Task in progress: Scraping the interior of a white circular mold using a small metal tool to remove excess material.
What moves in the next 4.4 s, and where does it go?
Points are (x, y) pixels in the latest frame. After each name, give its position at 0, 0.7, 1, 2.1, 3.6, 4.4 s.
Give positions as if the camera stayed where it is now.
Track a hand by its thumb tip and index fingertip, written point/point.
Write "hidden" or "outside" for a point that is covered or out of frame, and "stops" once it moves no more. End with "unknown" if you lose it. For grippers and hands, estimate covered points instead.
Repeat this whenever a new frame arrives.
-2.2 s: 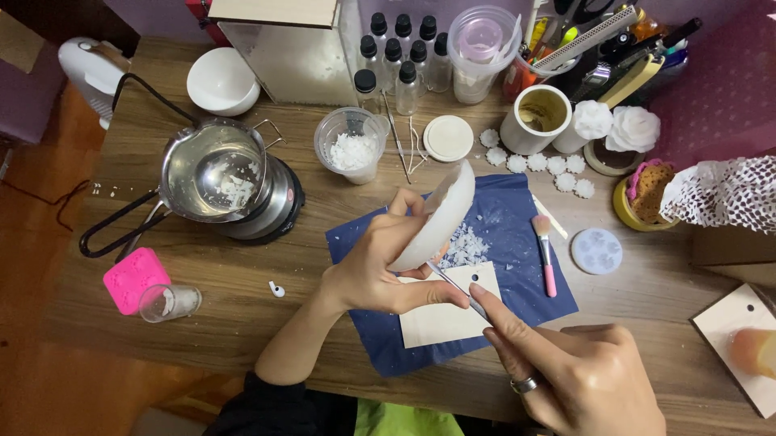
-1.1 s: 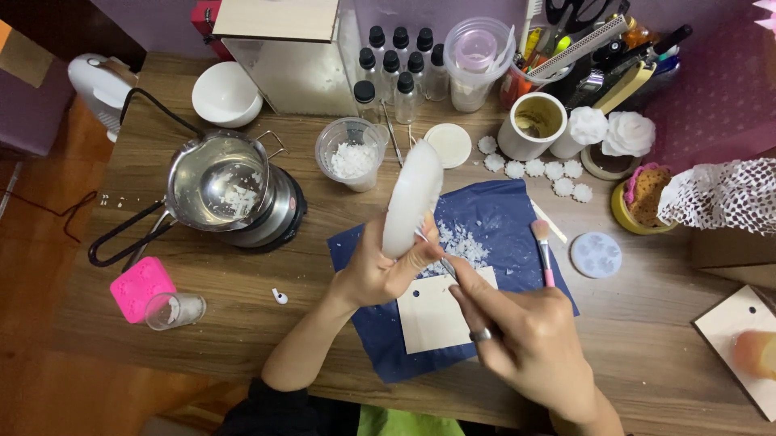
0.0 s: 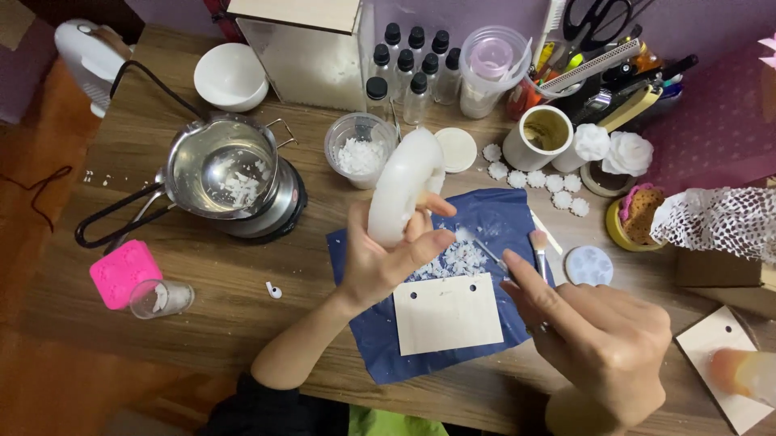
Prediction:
white ring-shaped wax mold: (404, 185) (423, 198) (442, 218) (405, 190) (401, 171) (403, 152)
small metal scraping tool: (501, 264) (498, 260) (542, 265) (455, 342) (505, 272) (476, 317)
left hand: (449, 234)/(419, 255) (451, 239)/(420, 260) (465, 275)/(430, 284) (421, 226)/(423, 235) (406, 205)/(416, 234) (417, 180)/(407, 217)
right hand: (516, 279)/(511, 259) (519, 269)/(510, 250) (550, 287)/(547, 248) (426, 353)/(433, 332) (475, 282)/(500, 275) (460, 355)/(454, 274)

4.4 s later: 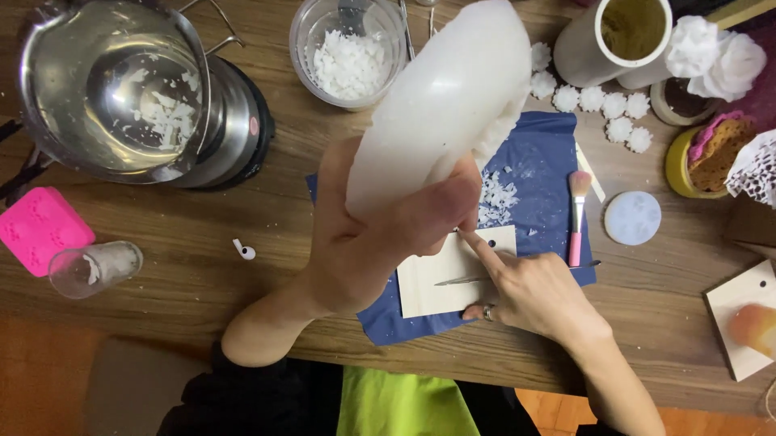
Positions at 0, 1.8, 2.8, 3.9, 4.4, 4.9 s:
white ring-shaped wax mold: (439, 107) (492, 180) (532, 179) (563, 224) (560, 232) (535, 215)
small metal scraping tool: (487, 277) (468, 292) (579, 339) (569, 328) (574, 334) (561, 320)
pale wooden board with two holes: (456, 271) (451, 289) (483, 314) stops
left hand: (469, 181)/(438, 236) (367, 221)/(474, 262) (492, 220)/(529, 245) (578, 352)/(563, 294) (583, 347)/(546, 297) (570, 312)/(546, 246)
right hand: (466, 316)/(465, 226) (426, 295)/(416, 290) (560, 345)/(542, 324) (586, 373)/(576, 314) (591, 369)/(568, 314) (556, 326)/(538, 288)

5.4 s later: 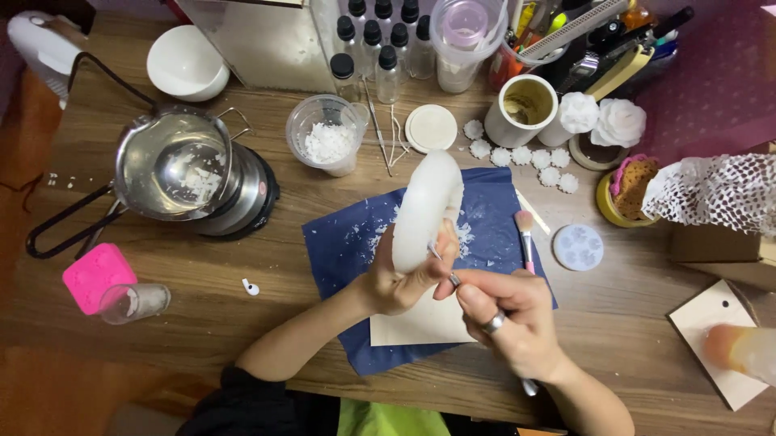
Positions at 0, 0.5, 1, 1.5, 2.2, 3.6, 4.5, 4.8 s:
white ring-shaped wax mold: (427, 211) (423, 220) (410, 192) (416, 188) (446, 213) (420, 202) (413, 191) (414, 188)
small metal scraping tool: (463, 291) (449, 306) (492, 279) (513, 274) (472, 296) (454, 268) (494, 263) (492, 255)
left hand: (447, 270)/(442, 265) (437, 289)/(435, 294) (447, 261)/(437, 246) (452, 231)/(442, 241) (473, 299)/(467, 255) (450, 251)/(447, 251) (451, 241)/(440, 247) (453, 230)/(430, 255)
right hand: (467, 292)/(441, 297) (455, 307)/(426, 312) (495, 291)/(489, 281) (513, 280)/(514, 268) (484, 312)/(466, 304) (460, 276)/(438, 292) (492, 272)/(496, 263) (512, 257)/(495, 245)

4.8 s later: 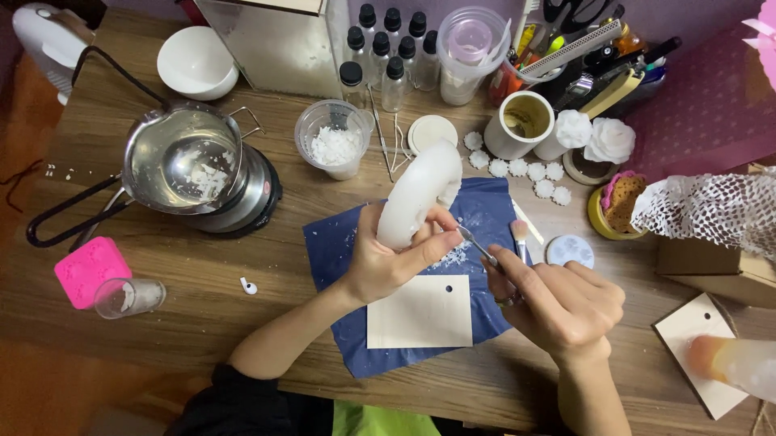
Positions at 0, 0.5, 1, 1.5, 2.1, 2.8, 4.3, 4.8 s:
white ring-shaped wax mold: (420, 193) (431, 195) (432, 195) (438, 199) (437, 196) (433, 201) (448, 207) (457, 218)
small metal scraping tool: (492, 260) (504, 265) (520, 276) (523, 276) (509, 267) (494, 277) (490, 282) (486, 296)
left hand: (456, 234)/(433, 258) (452, 238)/(434, 258) (454, 226)/(466, 231) (469, 246)/(449, 242) (468, 237)/(459, 236) (463, 238)/(460, 238) (462, 259)/(482, 235) (487, 292)/(469, 264)
right hand: (512, 262)/(496, 250) (512, 277)/(502, 264) (521, 283)/(508, 272) (521, 284)/(513, 274) (516, 282)/(495, 273) (503, 292)/(494, 281) (494, 294)/(491, 274) (492, 310)/(487, 286)

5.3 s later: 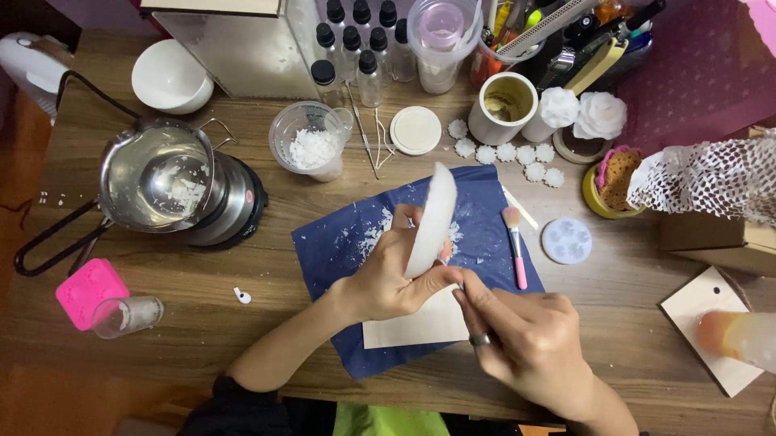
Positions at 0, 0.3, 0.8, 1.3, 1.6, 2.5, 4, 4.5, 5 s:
white ring-shaped wax mold: (432, 219) (422, 218) (382, 206) (384, 203) (391, 199) (419, 213) (407, 218) (369, 202) (372, 193)
small metal scraping tool: (461, 286) (455, 276) (435, 257) (465, 264) (499, 252) (454, 290) (439, 277) (439, 263) (457, 251)
left hand: (458, 278)/(444, 266) (450, 270)/(449, 264) (410, 264)/(438, 224) (435, 248)/(432, 243) (430, 236)/(437, 236) (457, 289)/(425, 258) (434, 271)/(430, 266) (410, 251)/(412, 233) (432, 239)/(420, 225)
right hand: (469, 303)/(456, 271) (469, 294)/(455, 267) (437, 267)/(435, 258) (472, 266)/(470, 250) (499, 258)/(498, 235) (474, 312)/(456, 276) (447, 290)/(435, 268) (449, 277)/(444, 261) (471, 249)/(460, 243)

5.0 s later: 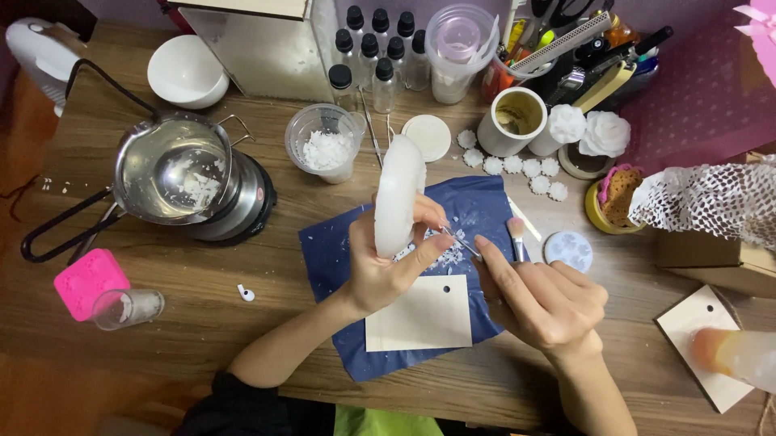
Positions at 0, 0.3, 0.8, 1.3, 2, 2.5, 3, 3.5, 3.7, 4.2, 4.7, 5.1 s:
white ring-shaped wax mold: (398, 195) (400, 192) (406, 194) (417, 196) (430, 218) (442, 233) (433, 229) (428, 216) (425, 211) (415, 207) (402, 203) (404, 204)
small metal scraping tool: (478, 256) (498, 251) (479, 248) (494, 278) (463, 320) (470, 318) (459, 315) (451, 279) (454, 275) (445, 254) (458, 282) (476, 270)
left hand: (454, 242)/(443, 228) (446, 229)/(446, 222) (450, 232)/(444, 226) (459, 234)/(465, 228) (448, 290)/(427, 278) (451, 317)/(436, 269) (460, 313)/(430, 277) (462, 285)/(434, 237) (457, 270)/(447, 255) (447, 245)/(445, 243) (461, 273)/(445, 244) (441, 243)/(444, 252)
right hand: (492, 254)/(480, 247) (517, 250)/(497, 242) (502, 251)/(482, 237) (510, 293)/(494, 265) (480, 344)/(453, 295) (493, 346)/(463, 306) (479, 338)/(447, 308) (464, 301)/(449, 279) (463, 290)/(444, 268) (452, 271)/(432, 275) (456, 287)/(451, 279) (483, 269)/(476, 262)

